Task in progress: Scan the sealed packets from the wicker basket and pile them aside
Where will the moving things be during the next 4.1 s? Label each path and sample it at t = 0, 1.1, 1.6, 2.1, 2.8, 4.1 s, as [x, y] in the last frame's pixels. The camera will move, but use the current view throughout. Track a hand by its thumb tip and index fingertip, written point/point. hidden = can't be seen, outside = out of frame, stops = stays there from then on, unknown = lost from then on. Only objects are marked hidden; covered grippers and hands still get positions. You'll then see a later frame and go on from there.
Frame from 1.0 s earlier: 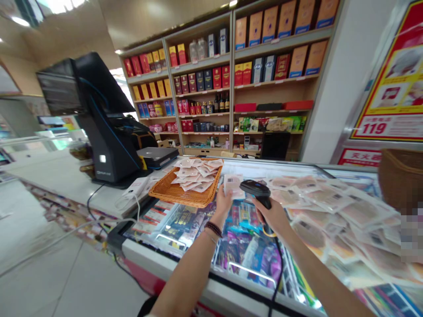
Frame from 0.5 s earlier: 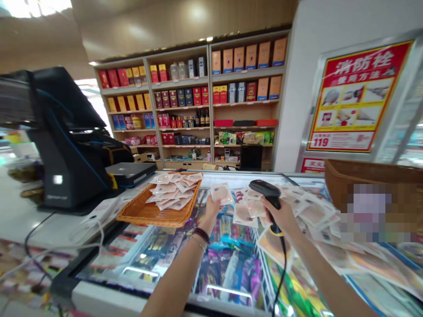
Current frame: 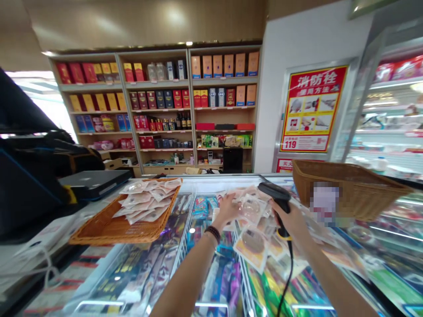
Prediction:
black handheld barcode scanner: [276, 195] [183, 196] [182, 199] [189, 200] [210, 210] [269, 190]
clear sealed snack packet: hidden [138, 200] [147, 198] [157, 195] [191, 206] [249, 192]
left hand: [239, 205]/[237, 195] [135, 205]/[131, 204] unknown
right hand: [268, 199]/[274, 211] [175, 202]/[185, 211] [175, 206]/[184, 215] [182, 208]/[191, 216] [210, 218]/[214, 221] [263, 196]/[270, 209]

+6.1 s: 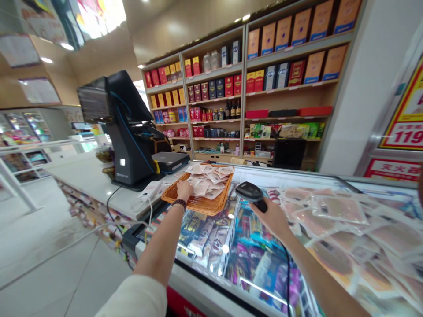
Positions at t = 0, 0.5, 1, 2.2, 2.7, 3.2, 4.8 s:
black handheld barcode scanner: [251, 194] [249, 196] [249, 196] [267, 197] [315, 192] [389, 206] [267, 194]
clear sealed snack packet: [199, 187] [200, 191] hidden [243, 192] [283, 194] [341, 198] [340, 211]
clear sealed snack packet: hidden hidden hidden [212, 192] [212, 192] [212, 192] [228, 174]
right hand: [250, 202]/[253, 206] [248, 204]/[251, 208] [249, 204]/[252, 208] [263, 205]/[271, 217] [308, 199]/[315, 211] [371, 212]/[383, 232] [260, 200]/[265, 211]

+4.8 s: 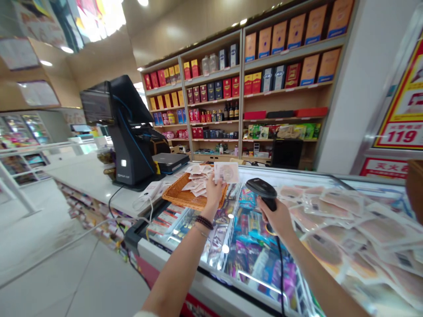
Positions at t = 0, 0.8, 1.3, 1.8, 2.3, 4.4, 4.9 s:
black handheld barcode scanner: [263, 191] [255, 201] [277, 192] [371, 196] [307, 190] [247, 195] [247, 196]
clear sealed snack packet: [226, 173] [241, 190] [243, 187] [322, 180] [346, 201] stops
left hand: [223, 178]/[220, 173] [241, 197]/[237, 191] [239, 193]/[235, 186] [312, 188]/[310, 181] [251, 184]/[255, 181] [208, 197]/[201, 198] unknown
right hand: [256, 197]/[262, 208] [256, 209]/[259, 215] [275, 199]/[278, 207] [360, 203]/[369, 222] [300, 196]/[306, 209] [245, 204]/[249, 209] [245, 204]/[248, 209]

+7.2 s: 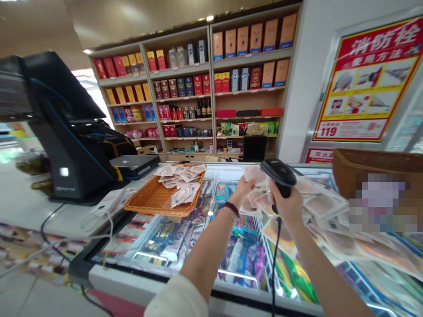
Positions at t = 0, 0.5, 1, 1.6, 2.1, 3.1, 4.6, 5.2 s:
black handheld barcode scanner: [279, 175] [309, 175] [277, 178] [255, 185] [246, 195] [348, 198] [223, 196] [225, 196]
clear sealed snack packet: [185, 194] [185, 194] [185, 194] [216, 178] [217, 185] [271, 172] hidden hidden
clear sealed snack packet: hidden hidden hidden [187, 193] [187, 193] [187, 193] hidden [196, 185]
left hand: [258, 179]/[255, 178] [231, 184]/[231, 176] [182, 199]/[176, 195] [219, 184]/[214, 177] [218, 190]/[213, 185] [269, 174]/[266, 175] unknown
right hand: [269, 181]/[272, 194] [295, 180]/[298, 185] [270, 187]/[276, 189] [250, 194]/[256, 201] [243, 203]/[249, 208] [338, 204]/[348, 221] [220, 205]/[226, 211] [221, 205]/[229, 212]

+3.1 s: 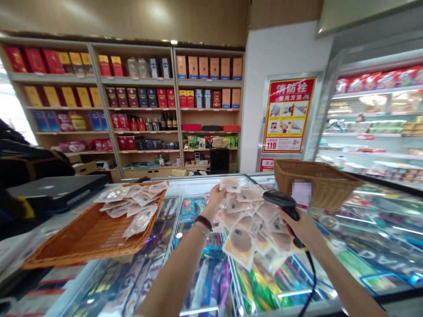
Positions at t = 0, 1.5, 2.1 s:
black handheld barcode scanner: [282, 202] [183, 218] [184, 217]
clear sealed snack packet: [140, 221] hidden [152, 209]
right hand: [276, 208]/[284, 221] [179, 229]/[186, 235] [179, 229]/[189, 235]

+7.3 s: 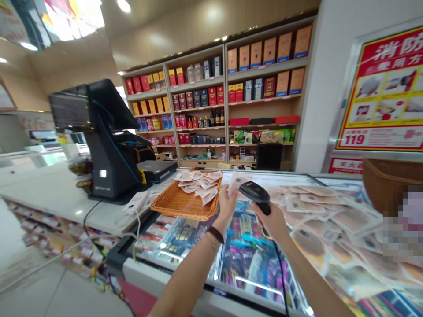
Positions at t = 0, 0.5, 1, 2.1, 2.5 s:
black handheld barcode scanner: [256, 195] [253, 200] [275, 196] [329, 196] [263, 186]
clear sealed snack packet: [238, 183] [232, 192] hidden hidden hidden
left hand: [236, 191]/[234, 188] [233, 200]/[231, 196] unknown
right hand: [251, 201]/[256, 212] [250, 207]/[255, 217] [273, 203]/[278, 213] [323, 202]/[332, 217] [258, 192]/[264, 202]

